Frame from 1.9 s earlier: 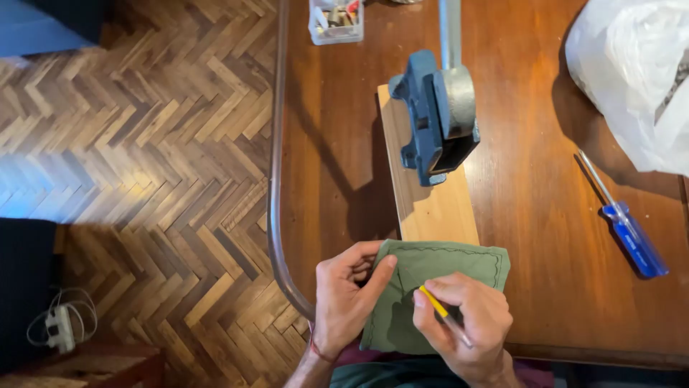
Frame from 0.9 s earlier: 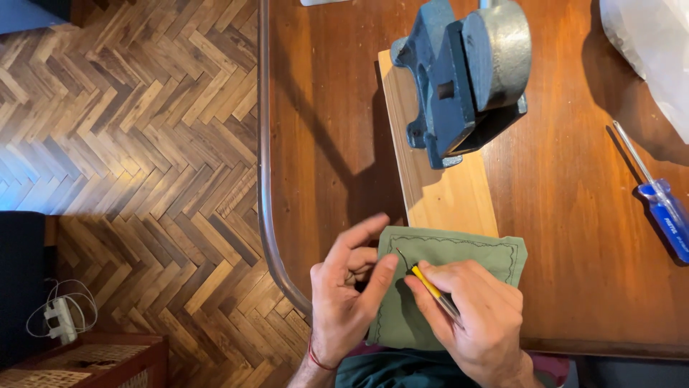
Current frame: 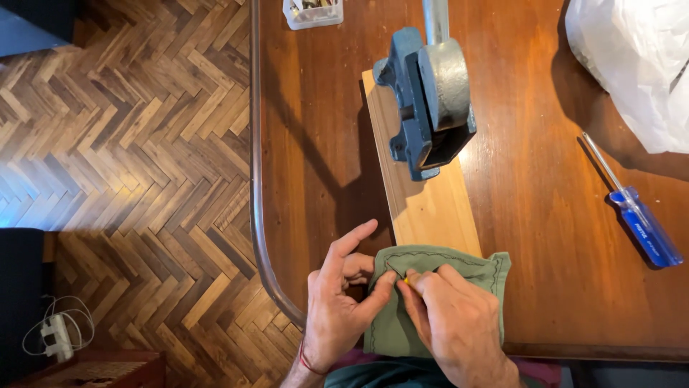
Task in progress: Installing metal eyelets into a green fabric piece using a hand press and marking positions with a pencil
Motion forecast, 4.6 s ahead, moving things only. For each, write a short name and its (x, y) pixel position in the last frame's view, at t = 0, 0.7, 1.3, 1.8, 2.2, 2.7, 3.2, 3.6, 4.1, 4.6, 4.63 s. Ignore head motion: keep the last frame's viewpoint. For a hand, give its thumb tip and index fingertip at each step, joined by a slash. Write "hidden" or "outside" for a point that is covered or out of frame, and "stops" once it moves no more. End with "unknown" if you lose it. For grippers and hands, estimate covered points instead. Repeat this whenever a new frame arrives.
green fabric piece with eyelets: (435, 301) (428, 309) (462, 325) (460, 301) (465, 299) stops
yellow-handled seam ripper: (409, 282) (555, 290) (496, 232) (446, 272) (434, 266) (432, 270) (428, 268) (423, 267) stops
left hand: (391, 274)/(372, 223) (377, 274)/(350, 222) (429, 270)/(436, 235) (405, 250)/(402, 216) (398, 248)/(399, 219) (398, 249)/(399, 220) (397, 249)/(399, 223) (400, 250)/(400, 219) (400, 247)/(377, 204) (411, 253)/(374, 189) (407, 251)/(372, 189)
right hand: (402, 278)/(415, 283) (491, 285)/(532, 287) (460, 256)/(486, 243) (439, 275)/(438, 234) (437, 280)/(441, 262) (431, 281)/(442, 272) (427, 280)/(441, 281) (421, 274)/(428, 262) stops

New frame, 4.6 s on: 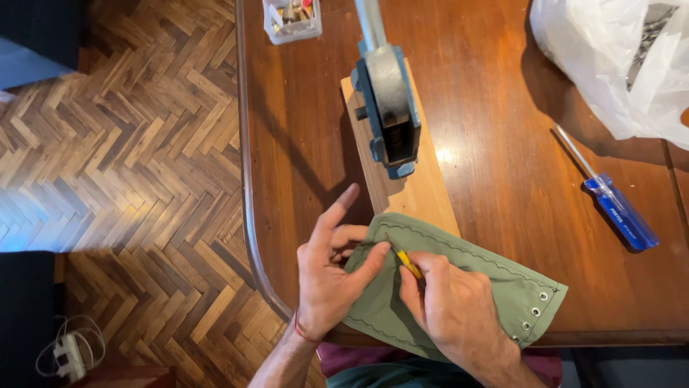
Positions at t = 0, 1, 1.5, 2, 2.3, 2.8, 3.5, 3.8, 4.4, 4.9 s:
yellow-handled seam ripper: (410, 265) (421, 271) (422, 268) (648, 190) (642, 186) (651, 191) stops
left hand: (389, 247)/(351, 189) (378, 241)/(364, 205) (379, 241)/(370, 209) (381, 239)/(376, 214) (385, 239)/(385, 223) (386, 236)/(380, 226) (383, 237)/(379, 207) (384, 234)/(380, 206) (397, 242)/(395, 229) (402, 250)/(401, 239)
right hand: (404, 268)/(416, 258) (416, 272)/(424, 273) (417, 268)/(426, 269) (639, 193)/(645, 186) (632, 198)/(645, 172) (635, 59)/(642, 58) outside (555, 161)/(566, 142) (401, 244)/(406, 239) (399, 239)/(422, 212)

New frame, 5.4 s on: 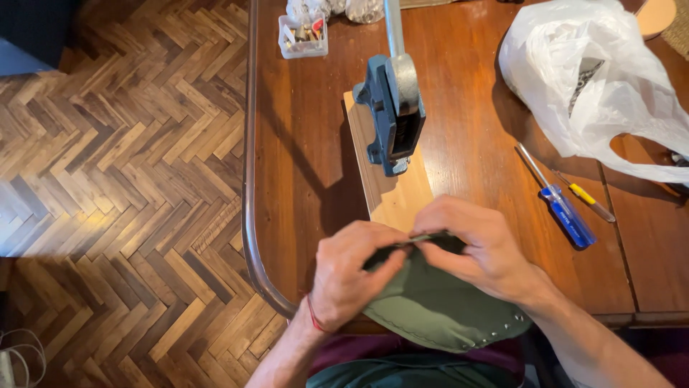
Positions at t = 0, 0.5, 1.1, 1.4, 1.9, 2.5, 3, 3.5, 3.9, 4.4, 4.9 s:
green fabric piece with eyelets: (441, 302) (569, 137) (460, 178) (458, 175) (464, 182) stops
blue hand press on wooden base: (392, 121) (392, 121) (392, 121) (392, 121) (392, 121) (392, 121) (392, 121) (392, 121) (392, 121) (388, 113) (365, 130)
left hand: (403, 246)/(405, 239) (471, 186)/(492, 175) (456, 287)/(448, 261) (491, 307)/(481, 269) (394, 184)/(377, 132) (375, 163)/(385, 129) (396, 185)/(394, 141) (393, 160)/(402, 144) (392, 157)/(398, 144) (392, 164)/(387, 149) (362, 169)/(370, 163)
right hand: (418, 242)/(415, 239) (668, 110)/(682, 76) (537, 244)/(520, 239) (543, 263)/(519, 237) (409, 171)/(408, 149) (402, 159)/(411, 142) (403, 150)/(397, 126) (433, 137)/(443, 167) (434, 143)/(442, 169) (466, 188)/(472, 190) (561, 202)/(561, 183)

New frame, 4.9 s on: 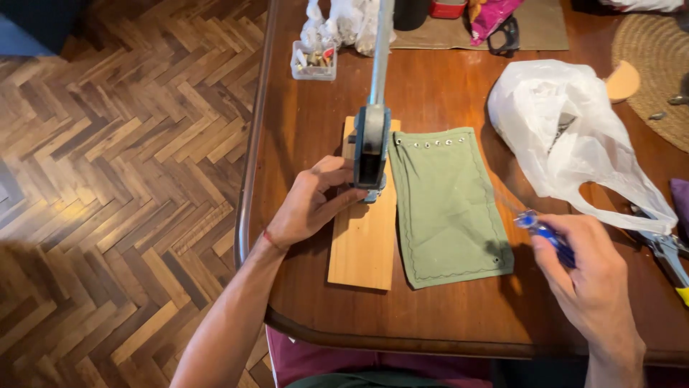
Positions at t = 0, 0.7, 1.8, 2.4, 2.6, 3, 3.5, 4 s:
blue-handled screwdriver: (538, 228) (444, 208) (446, 201) (466, 223) (461, 236) (456, 234) (449, 229) hidden
left hand: (363, 191)/(369, 186) (362, 191)/(370, 186) (358, 188)/(355, 172) (303, 51)/(305, 37) (335, 57)/(328, 52) (321, 59)/(326, 66) (357, 166)/(357, 138) (375, 188)/(368, 173)
right hand: (538, 239)/(539, 221) (454, 214)/(446, 207) (468, 197)/(457, 194) (470, 242)/(478, 213) (468, 251)/(474, 230) (463, 249)/(469, 229) (455, 235)/(467, 211) (379, 198)/(384, 168)

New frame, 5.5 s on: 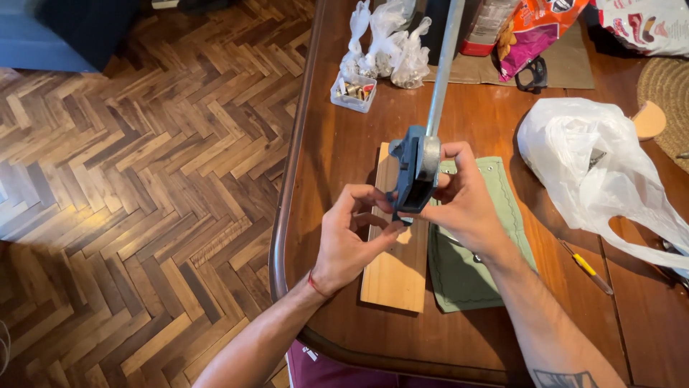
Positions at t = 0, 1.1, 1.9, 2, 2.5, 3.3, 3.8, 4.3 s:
left hand: (402, 225)/(383, 198) (410, 219)/(387, 190) (411, 217)/(390, 202) (414, 220)/(393, 203) (410, 213)/(389, 204) (403, 210)/(394, 206) (341, 102)/(340, 90) (349, 76)/(342, 85)
right hand: (393, 216)/(426, 163) (387, 207)/(433, 143) (400, 212)/(431, 153) (396, 206)/(428, 158) (396, 211)/(427, 167) (387, 210)/(433, 178) (460, 260)/(479, 230) outside

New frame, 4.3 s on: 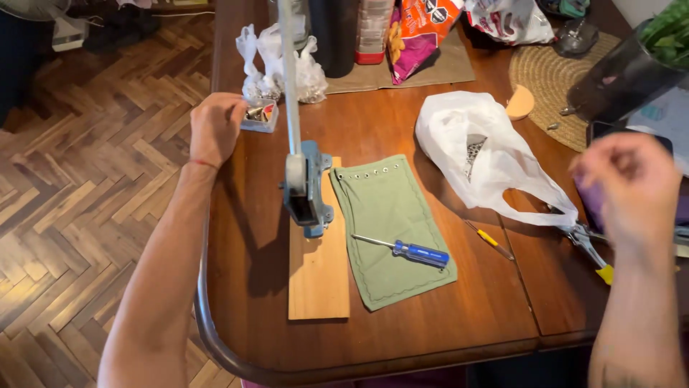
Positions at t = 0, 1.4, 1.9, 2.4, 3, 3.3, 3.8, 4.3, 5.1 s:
small metal press die: hidden hidden hidden hidden (284, 317) (288, 316) (294, 260) hidden hidden
left hand: (244, 101)/(240, 110) (304, 321)/(300, 296) (300, 337)/(297, 314) outside/(308, 353) (291, 322)/(282, 321) (293, 321)/(285, 319) (298, 268)/(286, 251) (321, 227)/(299, 215) (317, 225)/(299, 218)

